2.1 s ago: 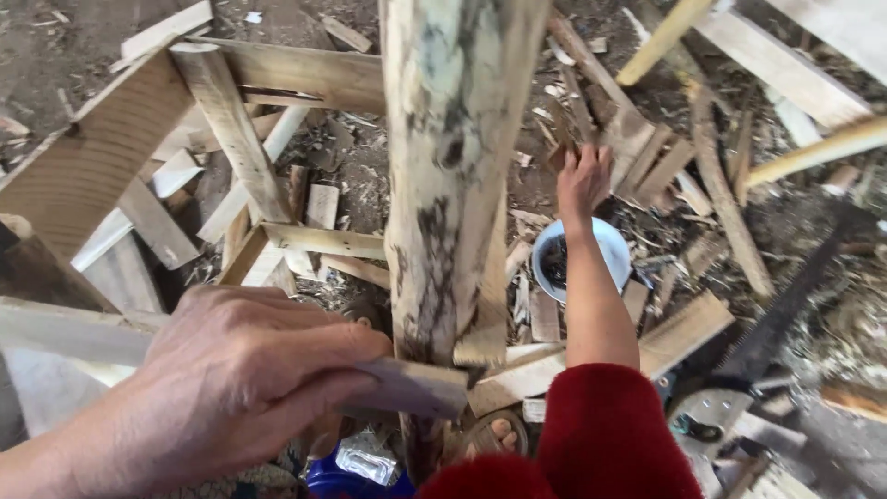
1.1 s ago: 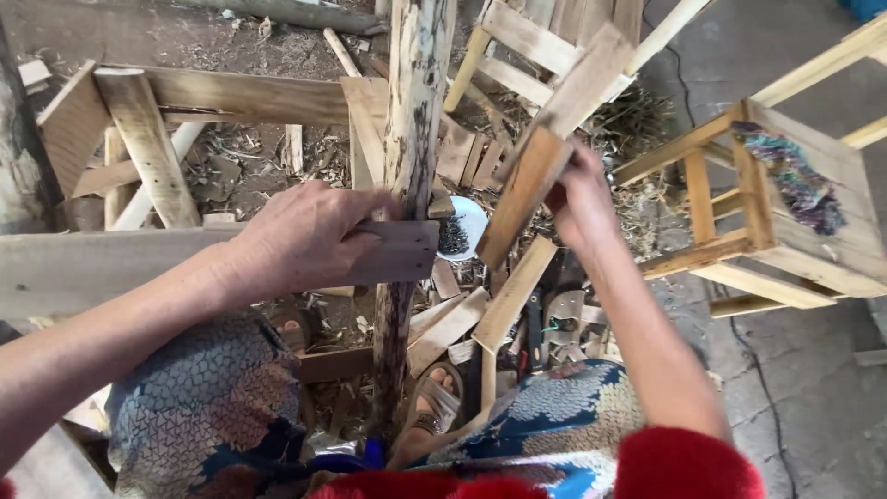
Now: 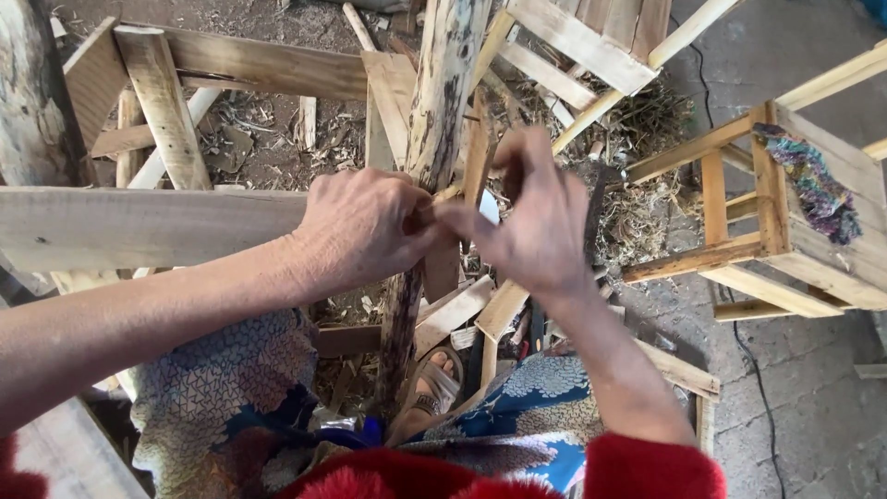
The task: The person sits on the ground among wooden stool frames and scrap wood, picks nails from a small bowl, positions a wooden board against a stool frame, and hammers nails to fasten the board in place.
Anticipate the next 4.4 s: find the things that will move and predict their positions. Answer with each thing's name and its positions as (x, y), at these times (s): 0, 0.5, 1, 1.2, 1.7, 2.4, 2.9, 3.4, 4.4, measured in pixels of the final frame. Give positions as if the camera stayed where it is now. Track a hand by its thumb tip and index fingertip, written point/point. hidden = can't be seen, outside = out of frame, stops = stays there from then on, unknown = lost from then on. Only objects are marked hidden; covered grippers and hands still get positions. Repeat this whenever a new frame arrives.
long wooden slat: (475, 155) (534, 180) (616, 195) (605, 183) (581, 165) (462, 101) (456, 103) (356, 120) (554, 127)
short orange-brown wood piece: (442, 249) (438, 256) (427, 258) (415, 247) (435, 368) stops
left hand: (435, 230)/(409, 232) (436, 222)/(400, 234) (427, 250)/(405, 228) (424, 263)/(391, 237) (416, 217)/(408, 193) (394, 205)/(386, 212) (387, 207)/(382, 212) (354, 195)/(379, 180) (407, 211)/(391, 175)
right hand: (457, 205)/(493, 167) (544, 162)/(516, 169) (658, 184)/(628, 174) (630, 174)/(616, 161) (581, 159)/(570, 141) (473, 139)/(461, 128) (456, 151)/(454, 149) (398, 136)/(407, 137) (551, 160)/(536, 170)

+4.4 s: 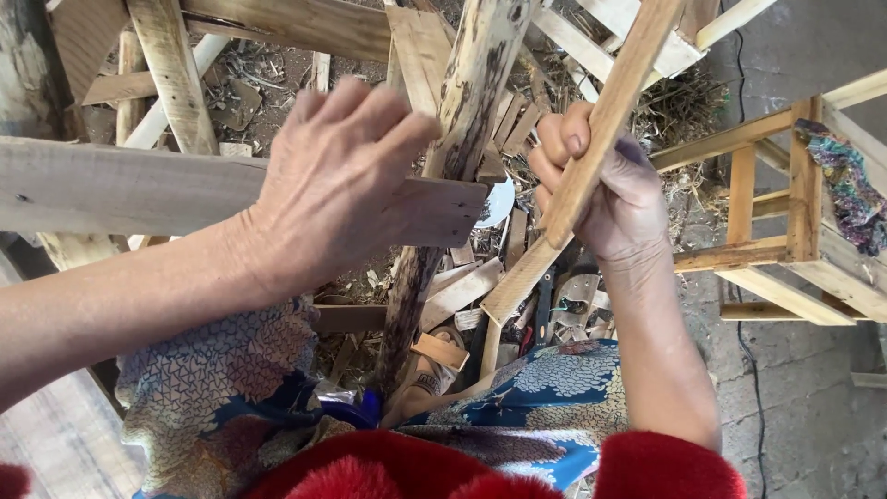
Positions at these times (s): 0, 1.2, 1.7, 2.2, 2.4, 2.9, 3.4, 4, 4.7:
long wooden slat: (610, 111) (591, 146) (601, 148) (502, 82) (448, 117) (417, 196) (514, 168) (594, 181) (557, 128)
left hand: (432, 195)/(418, 153) (515, 273)/(520, 266) (524, 225)/(526, 187) (510, 191)/(523, 160) (427, 228)/(421, 228) (392, 174)/(398, 152) (482, 191)/(545, 127) (550, 203)/(631, 142) (534, 161)/(602, 93)
right hand: (606, 151)/(582, 160) (603, 188)/(563, 204) (611, 160)/(581, 178) (516, 209)/(524, 180) (519, 202)/(526, 196) (468, 216)/(467, 209) (623, 175)/(558, 183) (664, 185)/(667, 184) (569, 262)/(568, 264)

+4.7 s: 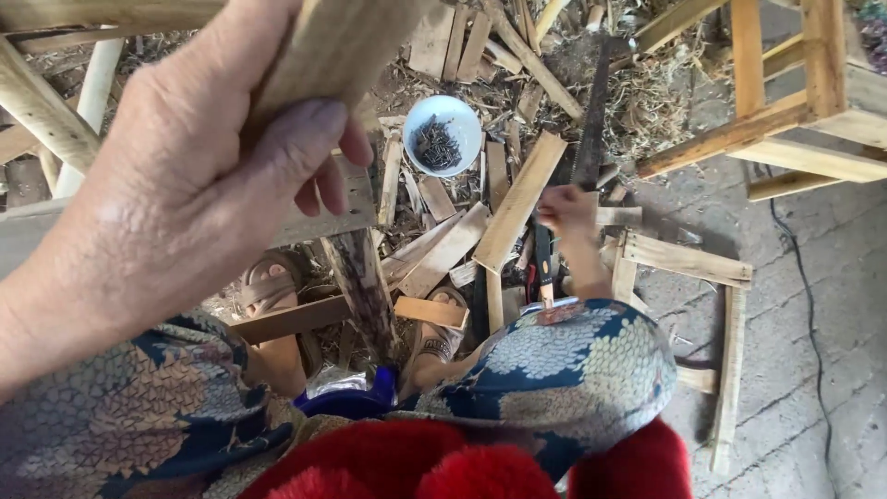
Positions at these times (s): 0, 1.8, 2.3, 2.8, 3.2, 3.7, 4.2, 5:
long wooden slat: (333, 55) hidden (270, 17) (326, 164) (495, 237) (473, 201) (480, 199) (441, 188)
claw hammer with black grip: (545, 274) (551, 280) (582, 332) (630, 355) (801, 437) outside (817, 476) outside
right hand: (548, 191)/(548, 192) (542, 296)/(556, 286) (577, 333)/(569, 329) (605, 359)/(604, 345) (711, 361)/(707, 331) (755, 377)/(765, 318) (676, 325)/(681, 296) (804, 364)/(760, 315)

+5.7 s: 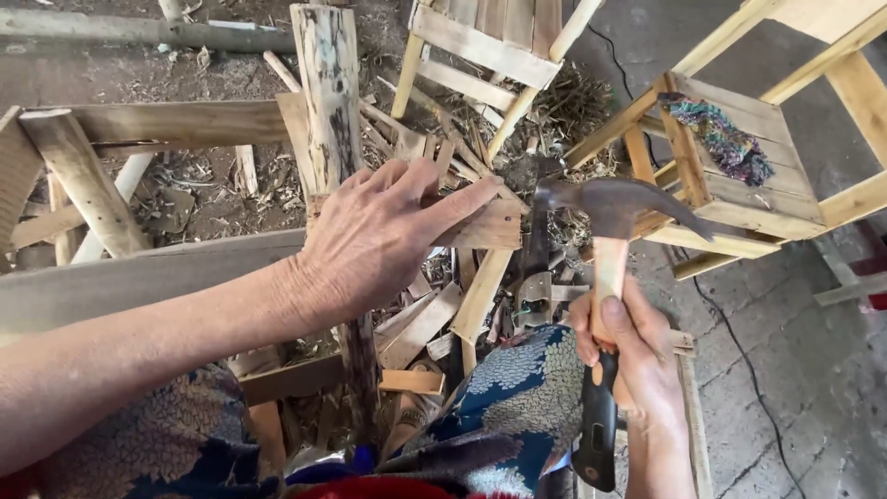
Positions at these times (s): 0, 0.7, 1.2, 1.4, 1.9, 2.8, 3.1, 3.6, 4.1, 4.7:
long wooden slat: (450, 222) (417, 202) (247, 58) (255, 68) (261, 59) (269, 70) (255, 59) (281, 81) (320, 99) (381, 147)
claw hammer with black grip: (607, 284) (599, 260) (534, 183) (527, 144) outside (529, 25) (543, 65) (565, 162) (610, 128) (646, 147)
left hand: (423, 223)/(496, 172) (427, 220)/(434, 197) (274, 39)/outside (288, 25)/outside (310, 25)/(337, 38) (321, 41)/(341, 56) (295, 27)/outside (302, 48)/outside (357, 134)/(359, 4) (407, 166)/(402, 153)
right hand: (611, 298)/(584, 281) (591, 294)/(581, 279) (528, 206)/(531, 206) (523, 165)/(520, 171) outside/(528, 2) (526, 39)/(531, 28) (531, 82)/(533, 89) (562, 128)/(557, 106) (542, 151)/(541, 183) (583, 166)/(600, 165)

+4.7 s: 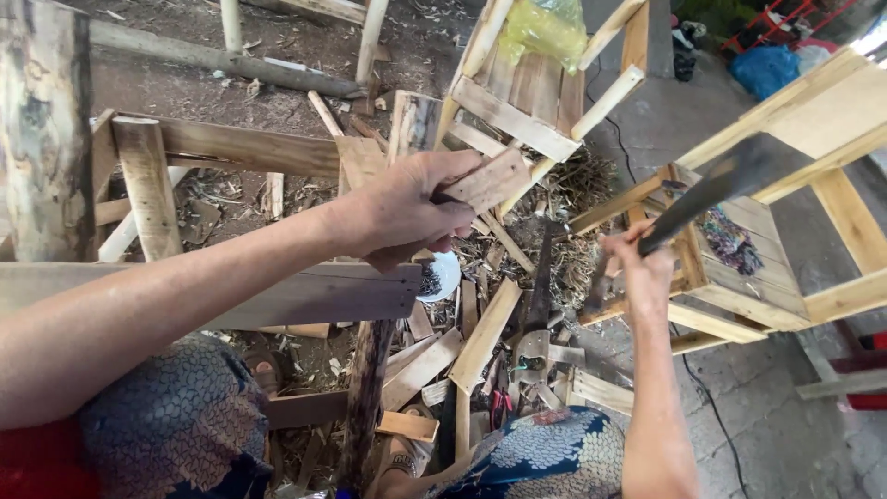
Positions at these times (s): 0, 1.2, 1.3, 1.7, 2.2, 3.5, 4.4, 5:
long wooden slat: (457, 201) (493, 246) (494, 247) (486, 261) (493, 265) (552, 288) (539, 306) (497, 295)
claw hammer with black grip: (665, 229) (672, 253) (672, 248) (669, 238) (681, 279) (707, 321) (698, 381) (687, 331)
left hand: (477, 220)/(474, 208) (505, 257)/(509, 248) (502, 261)/(501, 257) (503, 278)/(494, 275) (530, 270)/(533, 241) (580, 284)/(571, 304) (558, 318)/(535, 329) (500, 320)/(508, 305)
right hand: (607, 237)/(622, 238) (707, 220)/(670, 232) (715, 214)/(674, 229) (742, 210)/(681, 237) (781, 257)/(723, 292) (807, 319)/(748, 342) (773, 375)/(705, 393) (744, 334)/(705, 343)

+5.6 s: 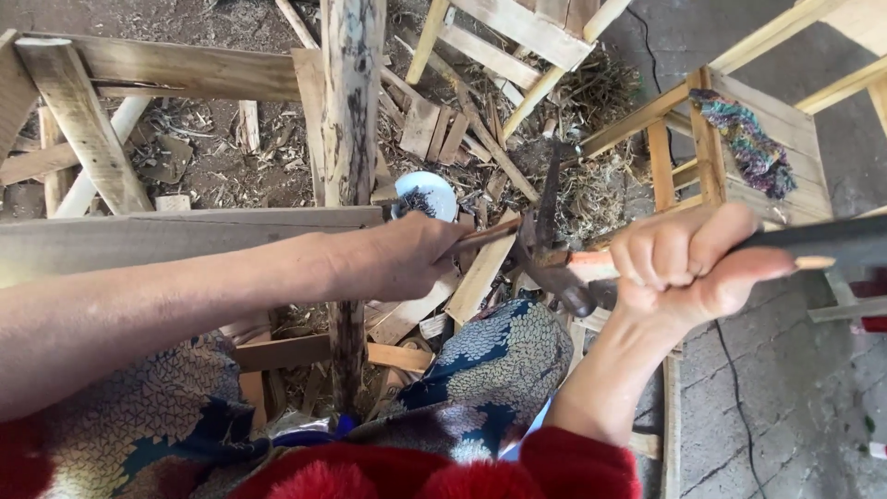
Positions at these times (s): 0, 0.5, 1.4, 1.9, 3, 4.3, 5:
long wooden slat: (471, 243) (495, 243) (513, 161) (487, 139) (485, 113) (580, 146) (577, 213)
claw hammer with black grip: (672, 256) (710, 306) (707, 317) (652, 280) (629, 254) (650, 252) (648, 191)
left hand: (445, 261)/(455, 253) (511, 266)/(518, 230) (562, 192)/(533, 205) (526, 171)/(530, 170) (477, 138)/(474, 139) (557, 139)/(675, 137) (627, 214)/(616, 197)
right hand: (792, 261)/(707, 272) (856, 345)/(742, 324) (833, 341)/(732, 346) (760, 268)/(685, 298) (612, 218)/(595, 234) (597, 231)/(608, 222) (598, 200)/(573, 208)

